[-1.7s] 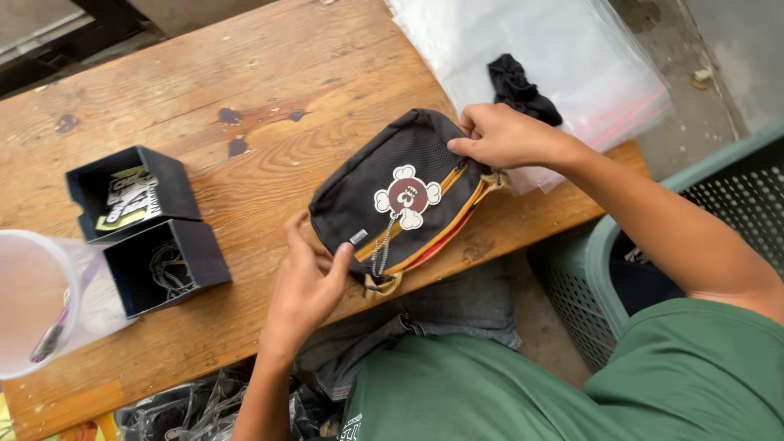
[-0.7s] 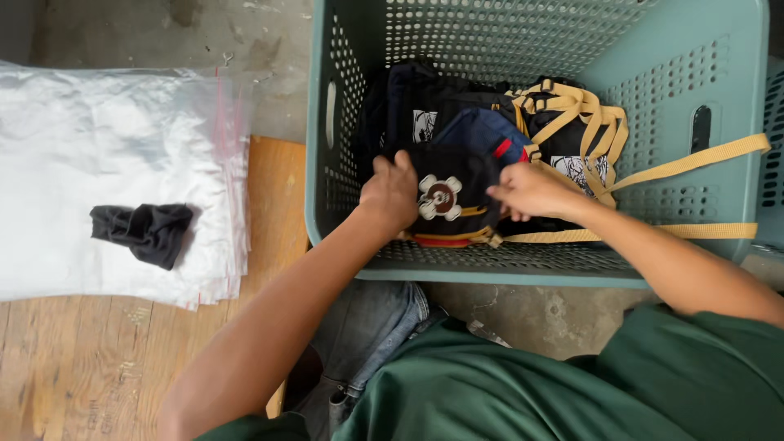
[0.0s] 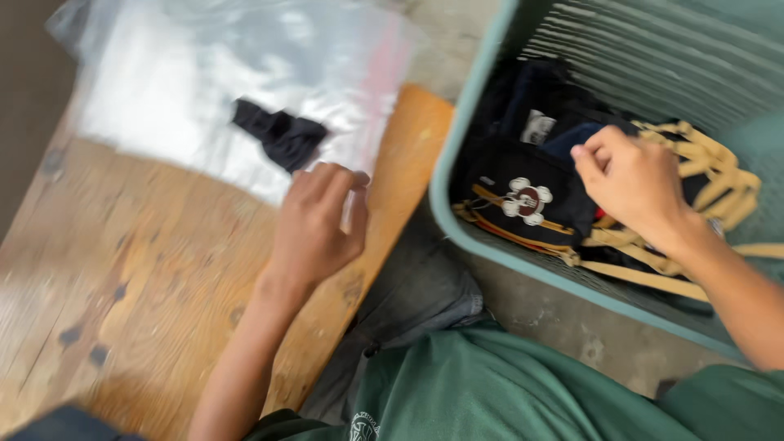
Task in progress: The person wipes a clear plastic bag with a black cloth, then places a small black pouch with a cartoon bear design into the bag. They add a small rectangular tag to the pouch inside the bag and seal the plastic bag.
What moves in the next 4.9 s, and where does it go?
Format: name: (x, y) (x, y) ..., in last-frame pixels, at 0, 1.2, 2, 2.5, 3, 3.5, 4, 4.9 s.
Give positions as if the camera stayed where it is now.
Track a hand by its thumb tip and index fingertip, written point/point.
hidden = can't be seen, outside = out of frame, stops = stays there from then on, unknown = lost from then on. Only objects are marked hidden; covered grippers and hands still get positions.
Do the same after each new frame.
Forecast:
black wiping cloth: (282, 134) (219, 99) (131, 382) (262, 421) (177, 380) (94, 353) (68, 212) (120, 289)
clear plastic zip bag: hidden (128, 216) (130, 363) (154, 333) (156, 335) (156, 334) (182, 321) (180, 313)
left hand: (356, 193)/(363, 188) (179, 252)/(186, 250) outside/(57, 424) (160, 390)/(119, 355) (245, 393)/(97, 395) (237, 385)/(103, 395) (243, 380)/(148, 357) (244, 385)/(159, 355)
right hand: (582, 149)/(591, 157) (226, 97)/(205, 74) (146, 379)/(103, 384) (288, 404)/(278, 419) (192, 382)/(181, 385) (99, 356)/(109, 351) (81, 222)/(96, 209) (133, 289)/(122, 286)

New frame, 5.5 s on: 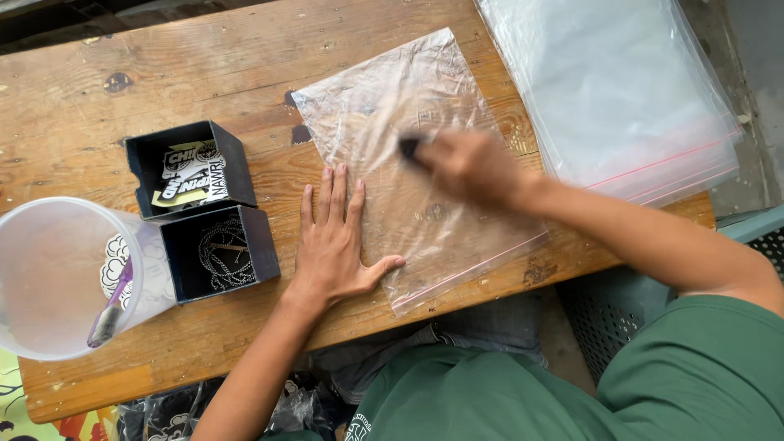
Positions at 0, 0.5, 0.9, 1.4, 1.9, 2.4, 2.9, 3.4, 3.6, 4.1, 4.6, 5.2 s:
black wiping cloth: (412, 149) (432, 220) (459, 238) (447, 226) (373, 234) (373, 241) (292, 98) (407, 30) (390, 141) (421, 137) (500, 190) (376, 304)
clear plastic zip bag: (419, 169) (424, 170) (424, 169) (423, 171) (419, 174) (411, 171) (413, 174) (437, 181) (426, 169) stops
left hand: (405, 265)/(362, 182) (409, 266)/(365, 182) (409, 265)/(364, 182) (406, 257)/(366, 185) (365, 223)/(360, 179) (364, 246)/(332, 164) (389, 251)/(328, 177) (392, 254)/(356, 183) (392, 257)/(357, 191) (385, 238)/(357, 200) (385, 236)/(355, 205) (350, 229)/(350, 199)
right hand: (425, 160)/(420, 152) (441, 238)/(439, 230) (477, 260)/(466, 245) (463, 248)/(453, 230) (390, 237)/(370, 222) (397, 239)/(375, 231) (308, 91)/(312, 93) (430, 35)/(425, 28) (417, 149)/(403, 138) (444, 160)/(443, 151) (519, 221)/(513, 207) (403, 321)/(385, 317)

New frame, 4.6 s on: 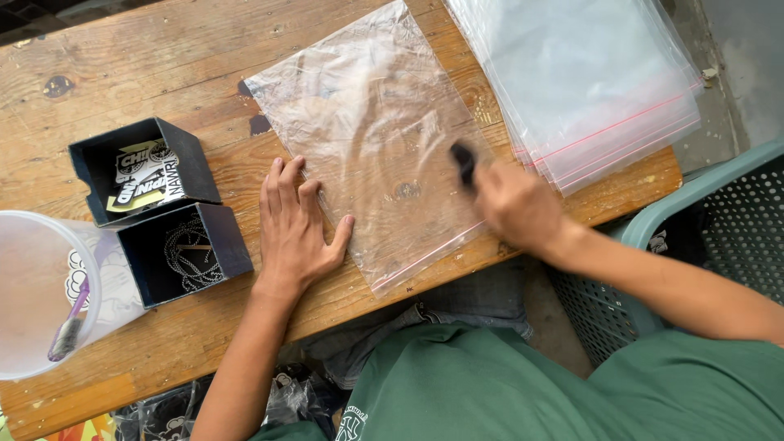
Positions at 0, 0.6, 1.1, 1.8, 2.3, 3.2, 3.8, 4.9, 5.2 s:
black wiping cloth: (464, 163) (349, 288) (319, 209) (282, 20) (576, 34) (576, 34) (568, 26) (381, 305) (349, 207)
clear plastic zip bag: (383, 145) (380, 146) (358, 143) (362, 145) (378, 138) (366, 131) (382, 111) (374, 125) (373, 121)
left hand: (352, 220)/(318, 191) (315, 216)/(312, 185) (328, 233)/(274, 163) (342, 246)/(322, 186) (361, 213)/(363, 217) (192, 75)/(249, 59) (375, 180)/(368, 143) (304, 182)/(307, 143) (366, 229)/(295, 133)
right hand: (486, 192)/(479, 179) (377, 302)/(359, 300) (290, 177)/(280, 174) (298, 26)/(305, 27) (584, 17)/outside (465, 119)/(466, 129) (564, 13)/outside (397, 296)/(391, 295) (347, 193)/(337, 189)

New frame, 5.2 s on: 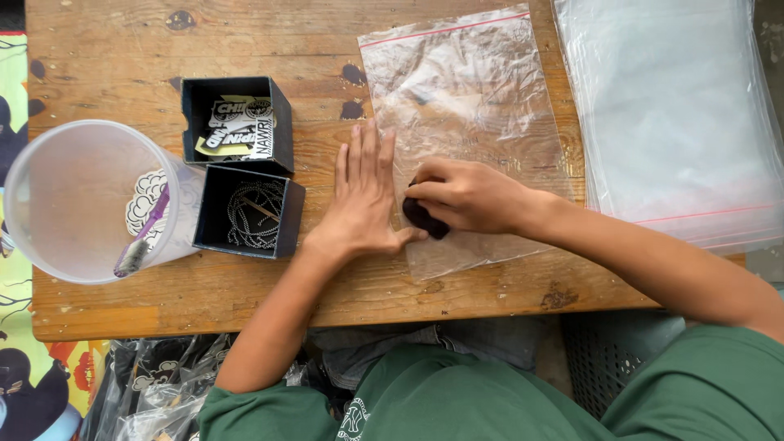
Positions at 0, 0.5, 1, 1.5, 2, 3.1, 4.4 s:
black wiping cloth: (423, 217) (359, 70) (478, 11) (487, 20) (474, 112) (556, 177) (407, 239)
left hand: (424, 241)/(391, 130) (430, 239)/(380, 135) (427, 242)/(380, 137) (427, 251)/(380, 140) (428, 250)/(381, 139) (433, 251)/(385, 139) (386, 208)/(381, 130)
right hand: (422, 202)/(414, 196) (376, 47)/(377, 47) (498, 13)/(500, 12) (505, 39)/(512, 33) (493, 127)/(496, 118) (566, 207)/(573, 202) (434, 242)/(430, 233)

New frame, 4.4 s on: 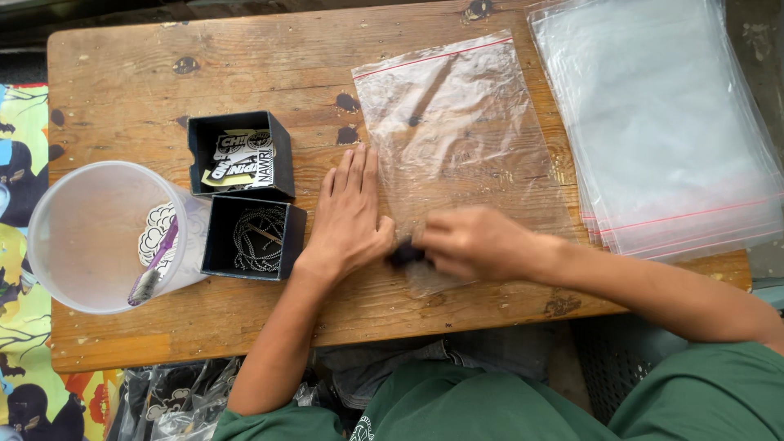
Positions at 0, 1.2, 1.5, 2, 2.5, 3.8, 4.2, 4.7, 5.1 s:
black wiping cloth: (405, 254) (454, 88) (510, 113) (544, 202) (394, 237) (658, 101) stops
clear plastic zip bag: (463, 162) (463, 164) (457, 165) (451, 161) (462, 159) (456, 162) (458, 158) (415, 148) (445, 138)
left hand: (384, 225)/(375, 151) (416, 259)/(397, 168) (418, 265)/(399, 172) (422, 263)/(399, 172) (392, 199)/(397, 176) (434, 229)/(438, 216) (412, 178)/(421, 188) (411, 143)/(355, 98) (464, 259)/(463, 240)
right hand: (431, 255)/(427, 247) (461, 100)/(469, 115) (526, 133)/(529, 123) (553, 231)/(558, 229) (411, 243)/(411, 239) (678, 93)/(696, 79) (600, 201)/(572, 148) (528, 204)/(519, 214) (531, 213)/(539, 214)

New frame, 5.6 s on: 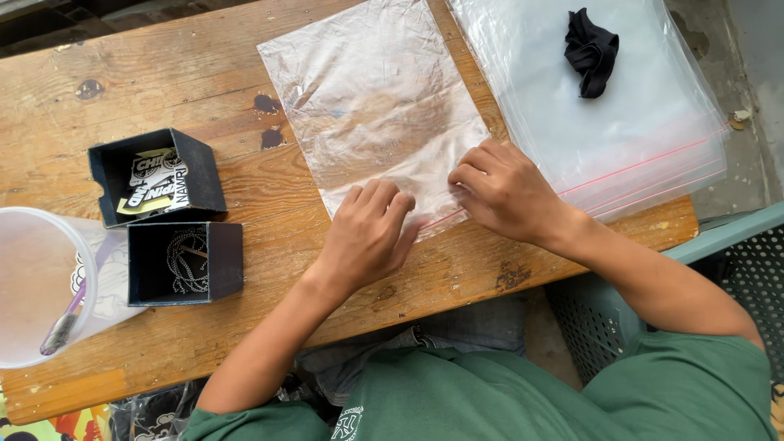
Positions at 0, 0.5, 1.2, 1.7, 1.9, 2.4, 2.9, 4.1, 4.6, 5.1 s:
black pouch with cartoon tag and yellow zippers: hidden hidden (770, 352) (663, 339) (675, 337) outside (515, 269) (493, 236) (397, 148) (368, 100)
clear plastic zip bag: (374, 120) (392, 122) (370, 120) (370, 120) (370, 120) (370, 120) (370, 120) (385, 108) stops
left hand: (421, 219)/(409, 210) (374, 248)/(351, 218) (717, 331)/(710, 310) (622, 296)/(618, 281) (655, 300)/(661, 262) outside (400, 202)/(406, 196) (399, 218)/(399, 221) (391, 219)/(393, 222) (385, 220)/(395, 223)
right hand: (455, 188)/(455, 181) (500, 181)/(500, 152) (776, 360)/(764, 356) (673, 376)/(672, 396) (664, 372)/(665, 376) outside (576, 304)/(557, 306) (525, 263)/(531, 240) (448, 199)/(442, 198) (405, 149)/(401, 168)

